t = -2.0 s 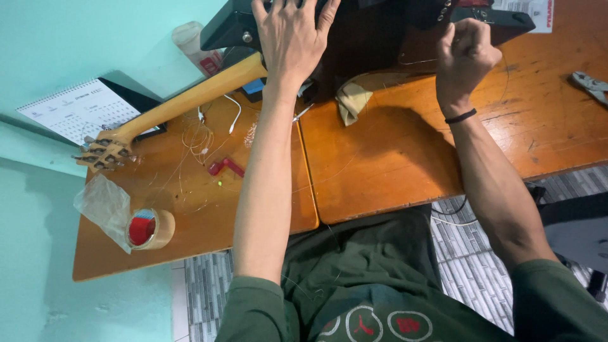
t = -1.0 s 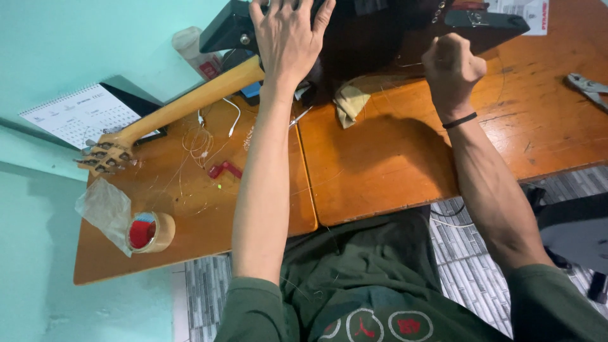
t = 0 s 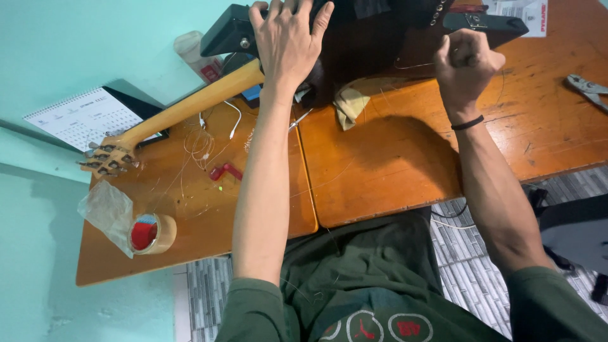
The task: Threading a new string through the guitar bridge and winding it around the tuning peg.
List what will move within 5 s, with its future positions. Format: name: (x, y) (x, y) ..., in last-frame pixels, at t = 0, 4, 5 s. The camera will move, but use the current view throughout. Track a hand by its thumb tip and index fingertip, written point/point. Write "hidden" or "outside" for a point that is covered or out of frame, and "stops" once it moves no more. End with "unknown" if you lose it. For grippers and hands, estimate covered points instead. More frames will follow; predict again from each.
thin metal guitar string: (447, 49) (442, 46) (436, 40)
right hand: (446, 35)/(448, 40) (440, 30)/(443, 46) (435, 25)/(439, 37)

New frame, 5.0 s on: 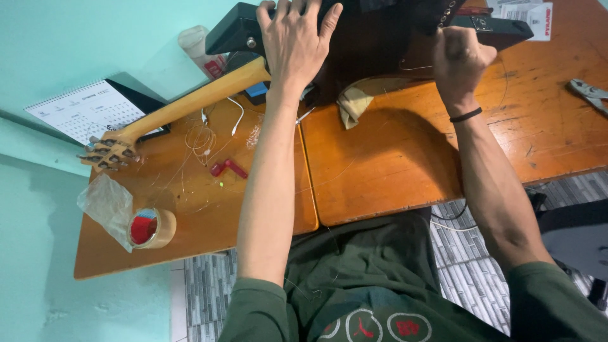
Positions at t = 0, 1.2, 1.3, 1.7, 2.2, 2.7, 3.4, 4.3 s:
right hand: (441, 27)/(444, 39) (439, 30)/(443, 36) (447, 31)/(448, 38) (451, 36)/(448, 43) (449, 39)/(449, 47) (449, 39)/(451, 48) (442, 42)/(446, 50) (443, 39)/(446, 48)

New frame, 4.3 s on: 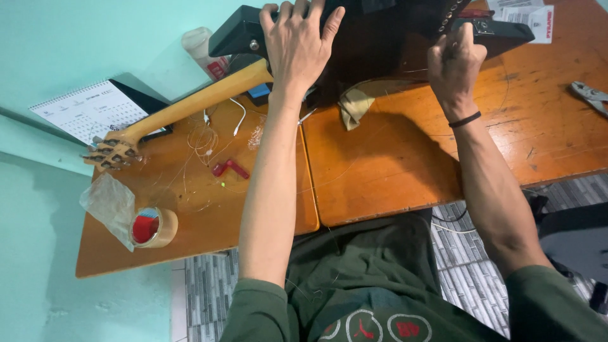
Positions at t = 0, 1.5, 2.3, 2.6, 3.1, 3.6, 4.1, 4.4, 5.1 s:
thin metal guitar string: (445, 40) (448, 38) (452, 36) (446, 37) (447, 40) (445, 37) (458, 39) (461, 42) (470, 38)
right hand: (445, 41)/(447, 51) (450, 38)/(451, 48) (455, 35)/(455, 47) (449, 35)/(452, 47) (448, 39)/(451, 48) (446, 38)/(448, 47) (457, 40)/(456, 55) (461, 42)/(459, 59) (467, 38)/(463, 56)

